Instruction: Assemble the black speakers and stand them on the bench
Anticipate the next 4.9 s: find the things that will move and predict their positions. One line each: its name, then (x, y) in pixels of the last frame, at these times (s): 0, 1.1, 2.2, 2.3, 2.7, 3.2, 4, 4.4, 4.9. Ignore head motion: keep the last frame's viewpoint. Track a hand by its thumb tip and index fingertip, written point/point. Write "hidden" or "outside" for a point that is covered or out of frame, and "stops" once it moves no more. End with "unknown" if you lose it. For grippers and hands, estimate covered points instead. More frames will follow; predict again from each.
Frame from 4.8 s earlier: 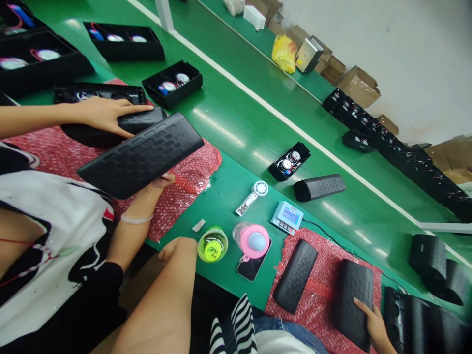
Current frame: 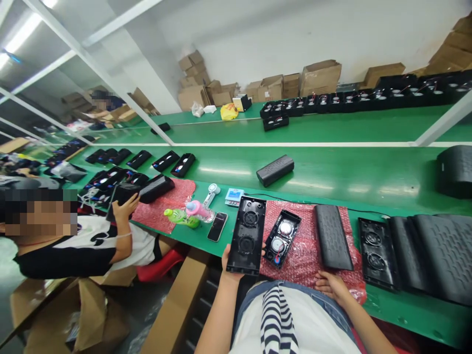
black speaker with patterned grille: (333, 237) (333, 237) (333, 237) (333, 237) (333, 237) (331, 234) (329, 230) (327, 235) (307, 233)
black speaker front cover: (247, 236) (279, 229) (280, 240) (280, 239) (279, 239) (269, 247) (287, 225) (271, 230) (265, 226)
left hand: (228, 243)/(256, 239) (247, 280)/(248, 272) (234, 313)/(235, 305) stops
right hand: (318, 271)/(316, 276) (286, 249)/(272, 219) (291, 258)/(268, 248) (292, 258)/(268, 249) (290, 259)/(268, 250) (260, 227)/(258, 211) (339, 248)/(339, 242) (341, 247)/(350, 238) (299, 237)/(321, 225)

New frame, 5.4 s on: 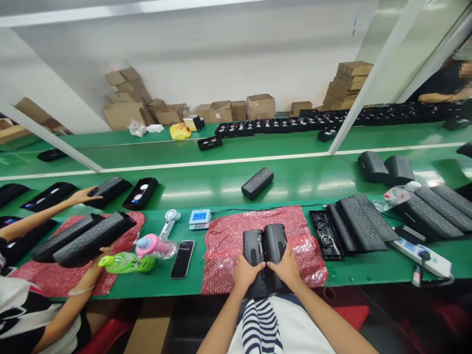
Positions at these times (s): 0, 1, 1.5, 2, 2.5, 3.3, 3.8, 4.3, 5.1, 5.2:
left hand: (262, 264)/(244, 255) (253, 267)/(246, 254) stops
right hand: (271, 262)/(289, 244) (284, 263)/(282, 254) stops

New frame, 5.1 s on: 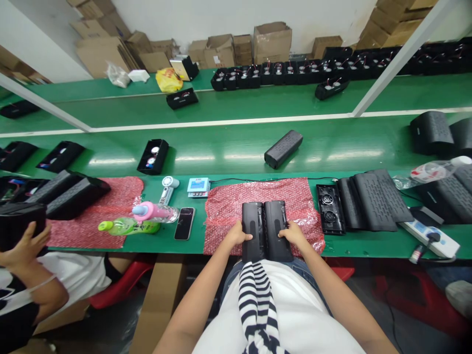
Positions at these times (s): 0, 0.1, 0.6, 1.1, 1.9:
left hand: (252, 237)/(246, 226) (251, 237)/(246, 226) (251, 238)/(245, 226) (253, 236)/(245, 226) (252, 215)/(243, 219)
right hand: (280, 235)/(281, 227) (280, 235)/(281, 227) (280, 235)/(280, 226) (279, 235)/(280, 226) (275, 213)/(283, 220)

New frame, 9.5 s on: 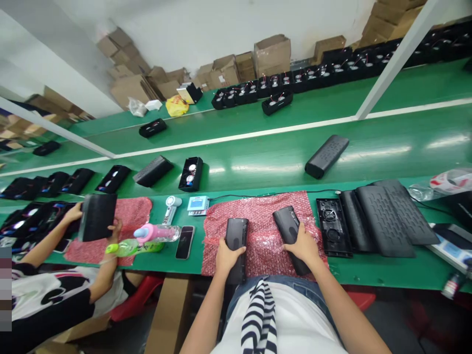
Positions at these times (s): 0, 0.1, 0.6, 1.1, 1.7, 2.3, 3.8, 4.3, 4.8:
black speaker with patterned grille: (292, 239) (293, 241) (276, 248) stops
black speaker front cover: (236, 249) (237, 250) (251, 249) (251, 249) (251, 249) (251, 249) (250, 249) (252, 249) hidden
left hand: (243, 247)/(226, 238) (244, 247)/(227, 238) (257, 246)/(243, 239) (249, 239)/(243, 238) (250, 240)/(245, 236) (250, 239)/(245, 236) (249, 249)/(244, 239) (250, 249)/(245, 240) unknown
right hand: (286, 245)/(303, 223) (284, 244)/(303, 224) (270, 250)/(285, 235) (276, 238)/(281, 233) (277, 240)/(279, 234) (278, 247)/(280, 238) (278, 247)/(280, 235) (279, 251)/(278, 233) (280, 251)/(278, 234)

